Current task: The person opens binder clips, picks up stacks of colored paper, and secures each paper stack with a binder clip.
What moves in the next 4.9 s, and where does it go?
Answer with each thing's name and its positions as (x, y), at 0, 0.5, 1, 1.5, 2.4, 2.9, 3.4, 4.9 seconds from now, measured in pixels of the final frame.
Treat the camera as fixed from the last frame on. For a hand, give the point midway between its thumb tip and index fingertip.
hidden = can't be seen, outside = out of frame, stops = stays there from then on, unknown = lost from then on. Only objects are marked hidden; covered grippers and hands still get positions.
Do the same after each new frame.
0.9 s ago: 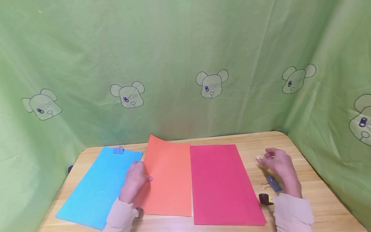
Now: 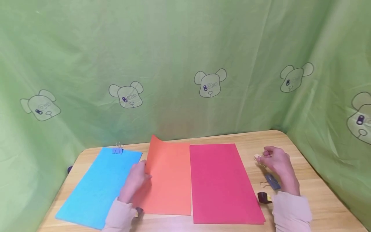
orange paper stack: (168, 175) (159, 171) (143, 157) (144, 160) (141, 160) (141, 162) (144, 165) (146, 150)
left hand: (158, 169) (152, 160) (134, 148) (139, 151) (141, 149) (141, 154) (141, 167) (124, 151)

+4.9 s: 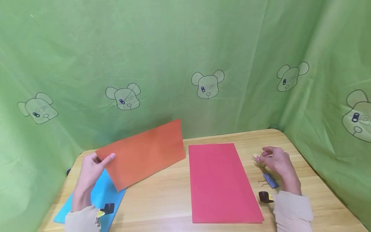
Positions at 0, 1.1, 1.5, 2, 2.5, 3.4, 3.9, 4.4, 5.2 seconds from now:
orange paper stack: (146, 153) (153, 154) (153, 151) (148, 148) (151, 151) (156, 157) stops
yellow binder clip: (257, 159) (257, 158) (258, 156) (257, 155) (254, 153) (254, 152) (252, 151) (249, 147) (246, 147)
left hand: (124, 155) (141, 159) (141, 159) (136, 159) (139, 160) (143, 162) stops
right hand: (268, 154) (268, 153) (268, 153) (267, 150) (266, 149) (266, 146) (263, 147) (262, 144) (260, 143)

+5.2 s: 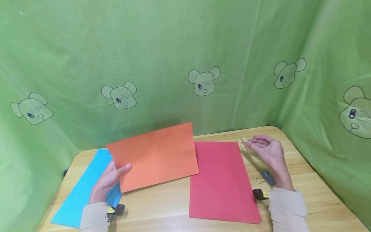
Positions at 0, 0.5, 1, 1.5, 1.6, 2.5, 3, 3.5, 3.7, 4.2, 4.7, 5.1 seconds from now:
orange paper stack: (156, 157) (156, 157) (157, 157) (158, 157) (158, 157) (161, 157) (163, 157) (168, 159) (169, 159) stops
yellow binder clip: (244, 144) (242, 143) (241, 143) (239, 141) (239, 141) (234, 142) (231, 142) (226, 143) (224, 144) (219, 146) stops
left hand: (143, 162) (143, 162) (143, 162) (144, 162) (144, 162) (147, 162) (149, 162) (152, 163) (153, 163) (154, 162) stops
right hand: (258, 140) (256, 140) (256, 139) (254, 139) (254, 138) (251, 139) (249, 138) (243, 140) (241, 140) (236, 142) stops

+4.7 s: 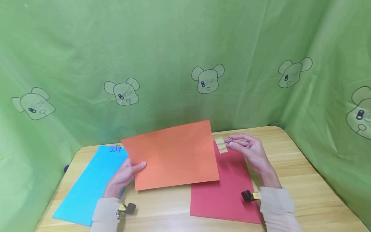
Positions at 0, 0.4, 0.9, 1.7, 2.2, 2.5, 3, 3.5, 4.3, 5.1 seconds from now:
orange paper stack: (173, 155) (173, 156) (175, 155) (178, 153) (178, 153) (178, 152) (177, 152) (179, 156) (181, 166) (177, 182)
yellow binder clip: (221, 146) (220, 146) (218, 146) (216, 143) (216, 143) (216, 142) (215, 142) (215, 143) (214, 143) (203, 149)
left hand: (157, 160) (158, 160) (158, 159) (162, 158) (162, 158) (161, 158) (161, 158) (161, 160) (154, 166) (169, 173)
right hand: (238, 141) (237, 141) (234, 141) (233, 139) (233, 139) (233, 139) (232, 138) (231, 138) (229, 136) (216, 139)

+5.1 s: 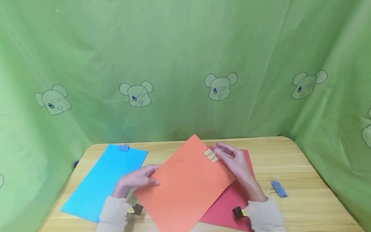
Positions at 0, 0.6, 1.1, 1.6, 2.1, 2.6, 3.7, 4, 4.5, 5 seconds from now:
orange paper stack: (184, 186) (183, 195) (179, 192) (167, 185) stops
yellow binder clip: (211, 155) (201, 162) (196, 158) (177, 146) (172, 146) (171, 148) stops
left hand: (176, 177) (177, 169) (173, 166) (160, 161) (159, 160) (157, 162) (162, 159) (164, 158) (183, 160) (201, 158)
right hand: (225, 146) (213, 152) (214, 155) (235, 159) (264, 167) (284, 181) (284, 182) (282, 180) (286, 180) (292, 179)

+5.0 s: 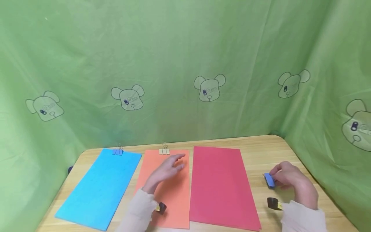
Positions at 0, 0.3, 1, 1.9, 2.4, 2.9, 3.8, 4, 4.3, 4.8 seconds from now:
red paper stack: (221, 186) (221, 186) (221, 186) (222, 186) (223, 186) (224, 185) (225, 183) (226, 177) (221, 166) (204, 142)
blue binder clip: (270, 180) (270, 180) (271, 181) (271, 181) (270, 182) (270, 182) (271, 182) (273, 180) (273, 175) (267, 169)
left hand: (194, 158) (200, 156) (206, 150) (213, 152) (214, 153) (213, 153) (217, 149) (210, 148) (199, 145) (183, 147)

